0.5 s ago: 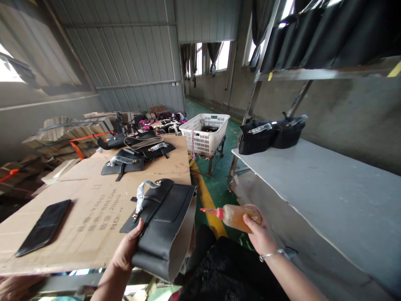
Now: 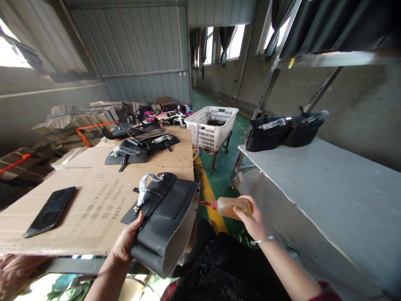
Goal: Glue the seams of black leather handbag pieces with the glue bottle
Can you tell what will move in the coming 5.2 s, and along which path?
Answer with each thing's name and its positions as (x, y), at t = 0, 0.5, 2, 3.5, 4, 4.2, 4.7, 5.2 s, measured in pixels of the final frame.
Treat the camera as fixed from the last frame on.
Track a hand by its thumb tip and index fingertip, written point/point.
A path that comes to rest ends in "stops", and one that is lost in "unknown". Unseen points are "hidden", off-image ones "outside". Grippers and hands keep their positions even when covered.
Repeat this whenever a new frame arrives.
glue bottle with red nozzle: (231, 207) (230, 207) (229, 227) (228, 255) (235, 245) (231, 248) (230, 273) (235, 262)
black leather handbag body with flap: (164, 219) (167, 219) (167, 219) (167, 219) (168, 220) (168, 219) (171, 218) (173, 223)
left hand: (146, 212)/(160, 223) (146, 213)/(160, 221) (147, 215)/(158, 225) (149, 214)/(161, 221) (150, 213)/(160, 221) (152, 214)/(162, 222) (153, 214)/(163, 220) (157, 219)/(158, 214)
right hand: (233, 206)/(238, 202) (231, 205)/(235, 202) (232, 224)/(233, 220) (234, 250)/(233, 242) (241, 242)/(240, 235) (234, 244)/(236, 237) (238, 262)/(235, 257) (243, 253)/(238, 249)

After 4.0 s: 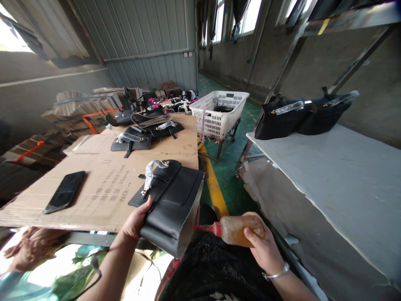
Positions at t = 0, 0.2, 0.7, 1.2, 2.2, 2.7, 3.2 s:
glue bottle with red nozzle: (237, 230) (232, 232) (230, 254) (236, 244) (245, 244) (257, 233) hidden
black leather handbag body with flap: (170, 204) (170, 203) (171, 202) (172, 206) (177, 212) (184, 175) (173, 190)
left hand: (154, 198)/(164, 205) (155, 199)/(165, 206) (157, 199)/(167, 204) (161, 203)/(162, 199) (162, 179)/(155, 183) (148, 174)/(142, 182) (154, 186)/(146, 183)
right hand: (243, 227)/(242, 221) (236, 229)/(239, 223) (239, 245)/(236, 240) (244, 237)/(239, 233) (255, 236)/(240, 231) (270, 230)/(258, 222) unknown

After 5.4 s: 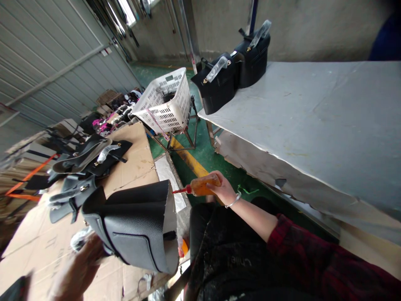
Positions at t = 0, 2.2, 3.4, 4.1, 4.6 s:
glue bottle with red nozzle: (204, 186) (212, 229) (211, 222) (212, 224) (214, 231)
black leather handbag body with flap: hidden (130, 251) (130, 252) (126, 257) (124, 258)
right hand: (205, 185)/(210, 178) (215, 225)/(216, 217) (213, 220)/(217, 212) (215, 220)/(217, 213) (216, 234)/(220, 218)

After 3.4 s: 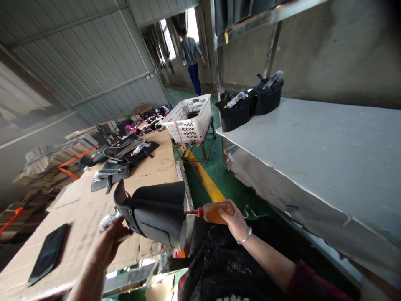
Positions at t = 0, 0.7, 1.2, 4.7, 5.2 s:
glue bottle with red nozzle: (216, 212) (217, 214) (218, 218) (221, 222) (222, 213)
right hand: (218, 210)/(222, 206) (220, 210)/(222, 207) (219, 220)/(224, 211) (225, 217)/(225, 215) (226, 208)/(226, 205)

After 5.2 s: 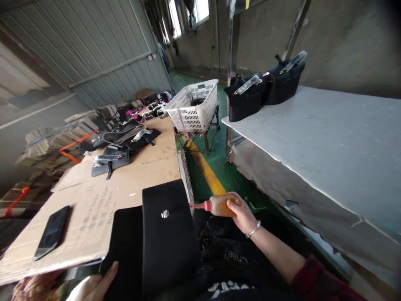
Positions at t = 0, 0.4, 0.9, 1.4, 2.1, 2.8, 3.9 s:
glue bottle with red nozzle: (223, 205) (226, 202) (225, 203) (224, 200) (221, 199) (227, 214) (225, 219)
black leather handbag body with flap: hidden (163, 241) (167, 233) (166, 235) (158, 237) stops
right hand: (228, 201)/(228, 198) (230, 197)/(231, 194) (229, 198)/(229, 196) (227, 196)/(229, 193) (224, 197)/(226, 192) (230, 212)/(230, 205) (228, 216)/(229, 208)

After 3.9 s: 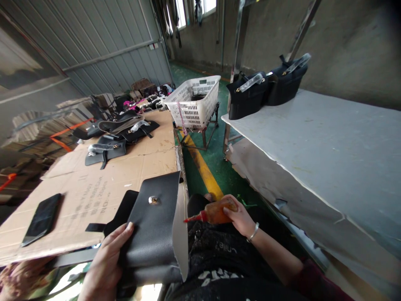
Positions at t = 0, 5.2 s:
black leather handbag body with flap: (152, 227) (151, 202)

